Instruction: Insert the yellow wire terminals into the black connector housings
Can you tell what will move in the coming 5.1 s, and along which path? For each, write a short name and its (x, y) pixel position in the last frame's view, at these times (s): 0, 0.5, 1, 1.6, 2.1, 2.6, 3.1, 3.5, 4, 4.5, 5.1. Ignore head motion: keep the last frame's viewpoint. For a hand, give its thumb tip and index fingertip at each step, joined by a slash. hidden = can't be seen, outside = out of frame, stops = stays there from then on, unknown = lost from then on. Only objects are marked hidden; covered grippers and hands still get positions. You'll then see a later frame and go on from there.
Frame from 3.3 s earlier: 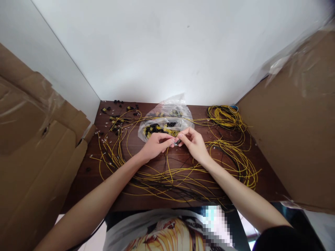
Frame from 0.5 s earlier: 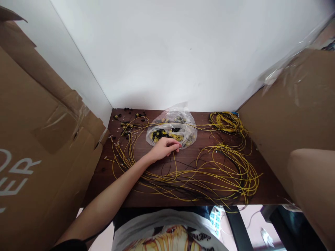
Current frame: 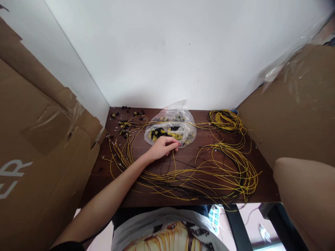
yellow and black wire pair: (175, 168) (179, 165) (175, 164) (178, 165) (170, 165) (171, 166) (174, 165) (176, 164) (175, 164) (170, 163) (171, 162)
small black connector housing: (178, 143) (177, 141) (174, 137) stops
left hand: (180, 144)/(180, 147) (179, 142)/(178, 144) (177, 139)/(177, 142) (177, 139)/(174, 142) (176, 139)/(174, 143) (176, 139)/(175, 143) (176, 138)/(177, 142) (176, 139)/(178, 142) (177, 140)/(177, 143) (176, 139)/(176, 142) (177, 145)/(177, 136)

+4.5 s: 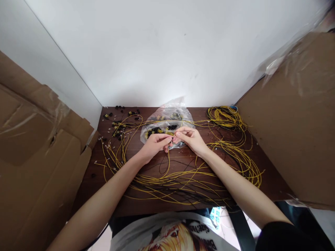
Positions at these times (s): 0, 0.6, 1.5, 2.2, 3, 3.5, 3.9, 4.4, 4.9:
yellow and black wire pair: (169, 166) (170, 164) (158, 163) (158, 165) (164, 168) (164, 168) (163, 166) (164, 166) (161, 167)
left hand: (174, 139)/(175, 142) (176, 145)/(175, 136) (173, 139)/(173, 141) (169, 133)/(175, 145) (175, 139)/(174, 147) (176, 141)/(173, 148) (175, 142)/(175, 148) (177, 147)/(180, 143) (176, 140)/(172, 147)
right hand: (177, 134)/(176, 134) (177, 133)/(177, 133) (186, 126)/(187, 128) (179, 131)/(180, 131) (175, 137)/(174, 136) (177, 132)/(177, 134) (174, 138)/(172, 138) (176, 133)/(175, 136) (175, 135)/(176, 135)

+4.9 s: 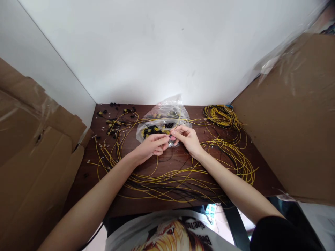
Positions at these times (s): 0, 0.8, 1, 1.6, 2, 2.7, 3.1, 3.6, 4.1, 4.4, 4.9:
yellow and black wire pair: (157, 165) (158, 164) (155, 163) (154, 161) (154, 160) (153, 161) (149, 158) (155, 150) stops

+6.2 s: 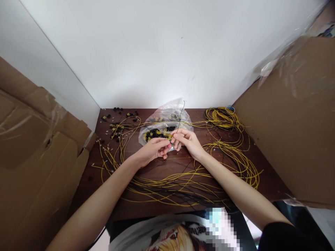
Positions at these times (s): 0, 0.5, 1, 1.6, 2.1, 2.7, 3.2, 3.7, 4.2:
yellow and black wire pair: (159, 153) (158, 153) (158, 153) (159, 153) (158, 157) (161, 162) stops

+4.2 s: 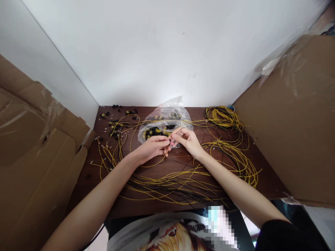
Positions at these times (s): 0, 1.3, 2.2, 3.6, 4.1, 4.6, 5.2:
yellow and black wire pair: (161, 161) (158, 159) (168, 136) (168, 135) (169, 135) (170, 135) (171, 133)
small black connector housing: (170, 141) (169, 137) (169, 137) (169, 137) (169, 136) (170, 138) (166, 134)
left hand: (172, 143)/(173, 146) (171, 138)/(171, 142) (170, 139)/(169, 141) (168, 140)/(169, 142) (168, 139)/(168, 141) (170, 140)/(169, 142) (168, 137)/(168, 140)
right hand: (173, 136)/(172, 137) (174, 133)/(174, 134) (175, 131)/(175, 133) (173, 135)/(174, 136) (175, 133)/(175, 134) (172, 137)/(173, 137) (178, 133)/(180, 136)

